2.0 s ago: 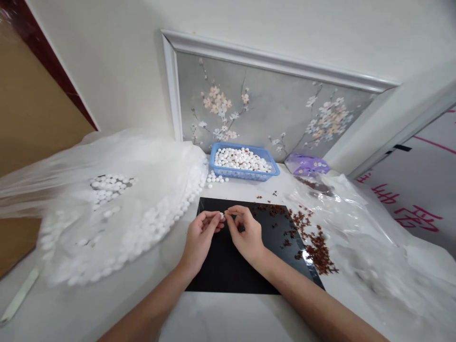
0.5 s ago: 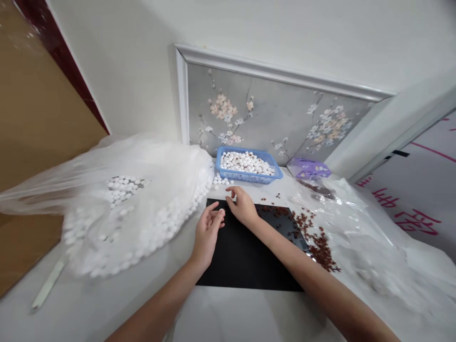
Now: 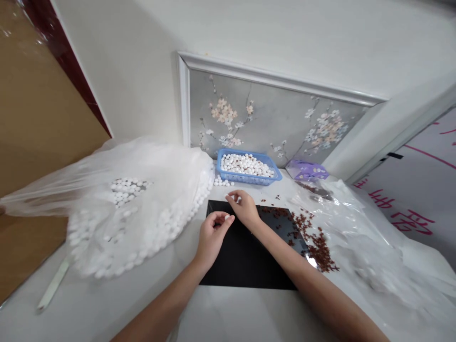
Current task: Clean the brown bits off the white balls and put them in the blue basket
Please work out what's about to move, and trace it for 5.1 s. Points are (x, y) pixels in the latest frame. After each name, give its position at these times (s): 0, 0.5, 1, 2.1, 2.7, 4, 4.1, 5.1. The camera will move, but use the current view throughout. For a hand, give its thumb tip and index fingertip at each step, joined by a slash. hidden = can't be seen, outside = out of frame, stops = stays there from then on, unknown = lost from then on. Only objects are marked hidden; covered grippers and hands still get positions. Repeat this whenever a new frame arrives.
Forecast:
small white ball: (231, 220) (238, 226) (244, 233) stops
small white ball: (227, 217) (240, 227) (239, 224) (245, 228) (245, 228) (237, 231) hidden hidden
small white ball: hidden hidden hidden hidden hidden (228, 187) (233, 205) (237, 210)
left hand: (234, 218)/(232, 218) (242, 230)/(246, 224) (241, 225)/(242, 222) (247, 229)/(245, 230) (247, 230)/(244, 230) (238, 230)/(239, 225) (239, 229)/(235, 217) (247, 229)/(244, 228)
right hand: (228, 197)/(229, 199) (247, 223)/(244, 224) (265, 215)/(262, 216) (250, 234)/(249, 226) (250, 233)/(246, 229) (230, 188)/(231, 190) (234, 202)/(235, 208) (282, 225)/(275, 225)

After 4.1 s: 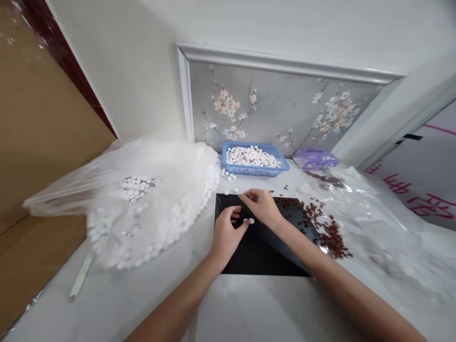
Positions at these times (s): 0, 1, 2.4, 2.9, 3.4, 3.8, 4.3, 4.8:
small white ball: hidden (255, 217) (255, 217) (257, 218) (260, 223) stops
left hand: (247, 220)/(243, 208) (256, 219)/(253, 218) (256, 219)/(253, 219) (258, 221)/(255, 219) (263, 227)/(260, 223) (262, 228)/(260, 223) (262, 226)/(262, 223) (261, 224)/(260, 222)
right hand: (241, 193)/(242, 199) (290, 214)/(284, 214) (283, 212)/(280, 205) (270, 216)/(269, 216) (269, 219)/(265, 210) (269, 220)/(270, 215) (268, 221)/(270, 218) (263, 228)/(268, 215)

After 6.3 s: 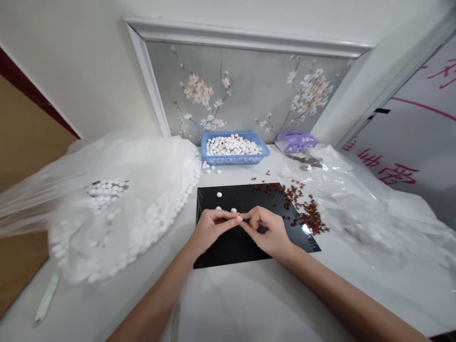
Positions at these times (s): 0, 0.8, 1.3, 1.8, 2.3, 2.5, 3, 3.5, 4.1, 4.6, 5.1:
small white ball: (239, 219) (230, 212) (232, 217) stops
small white ball: (218, 208) (221, 206) (223, 205) (238, 212) (239, 216) (239, 216) (239, 217) (237, 218) (229, 212) stops
left hand: (238, 221)/(241, 217) (224, 213)/(229, 208) (226, 207)/(226, 199) (239, 216)/(239, 210) (242, 221)/(240, 216) (241, 219)/(241, 216) (240, 219)/(242, 217) (239, 217)/(240, 217) (230, 211)/(228, 211) (227, 208)/(227, 202) (218, 196)/(220, 191)
right hand: (244, 223)/(257, 231) (296, 196)/(295, 198) (275, 187)/(276, 188) (251, 208)/(251, 207) (245, 214)/(245, 216) (246, 216)/(244, 216) (242, 221)/(246, 222) (241, 221)/(243, 224) (268, 194)/(267, 191) (272, 193)/(270, 196) (257, 204)/(252, 201)

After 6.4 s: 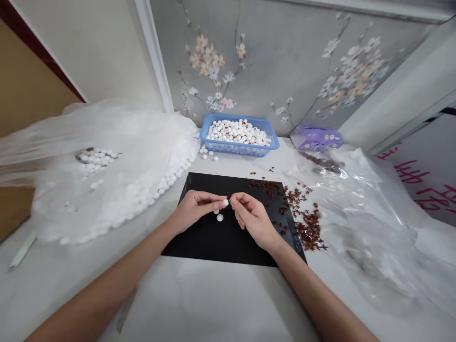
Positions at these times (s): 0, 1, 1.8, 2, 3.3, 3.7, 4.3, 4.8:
small white ball: hidden hidden hidden hidden (205, 156) (224, 169) (228, 201) (232, 206)
left hand: (225, 205)/(227, 199) (221, 200)/(223, 195) (224, 205)/(225, 202) (223, 206)/(225, 202) (204, 159)/(208, 156) (225, 171)/(223, 170) (231, 206)/(229, 197) (235, 211)/(234, 204)
right hand: (233, 199)/(231, 205) (228, 208)/(230, 200) (230, 208)/(227, 205) (230, 210)/(224, 206) (272, 194)/(268, 192) (269, 193)/(266, 188) (253, 198)/(249, 189) (245, 206)/(243, 197)

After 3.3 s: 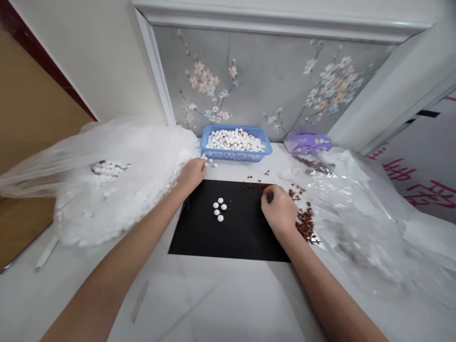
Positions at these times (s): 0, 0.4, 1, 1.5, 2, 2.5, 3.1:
small white ball: (206, 163) (222, 174) (228, 201) (231, 206) (231, 204) (232, 208) (232, 210)
left hand: (205, 166)/(208, 163) (224, 176)/(222, 175) (230, 206)/(228, 199) (234, 210)/(233, 204) (232, 207)/(234, 204) (233, 211)/(234, 209) (234, 213)/(235, 213)
right hand: (267, 194)/(264, 193) (264, 193)/(262, 190) (250, 198)/(246, 190) (243, 205)/(240, 198) (236, 210)/(240, 201) (235, 213)/(236, 202) (234, 215)/(232, 209)

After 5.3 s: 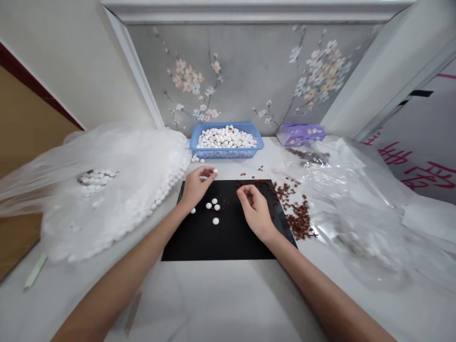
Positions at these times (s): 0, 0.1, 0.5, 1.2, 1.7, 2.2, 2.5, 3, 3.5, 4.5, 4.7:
small white ball: (215, 171) (218, 183) (227, 193) (227, 195) (227, 196) (225, 194) (217, 193) (226, 187) stops
small white ball: hidden hidden hidden hidden hidden hidden hidden hidden (204, 160) (223, 199) (223, 201)
left hand: (216, 174)/(215, 171) (220, 184)/(219, 178) (227, 196)/(227, 191) (228, 200)/(227, 196) (228, 202)/(226, 198) (223, 195)/(222, 194) (217, 193)/(215, 194) (208, 173)/(208, 176) (206, 161)/(205, 161) (224, 206)/(224, 198) (224, 207)/(223, 200)
right hand: (240, 190)/(238, 195) (238, 190)/(236, 196) (234, 192)/(234, 197) (233, 193)/(235, 199) (232, 195)/(230, 197) (234, 194)/(237, 197) (232, 204)/(227, 204) (232, 207)/(229, 207) (233, 205)/(227, 205) (230, 198)/(229, 201) (227, 199)/(228, 203)

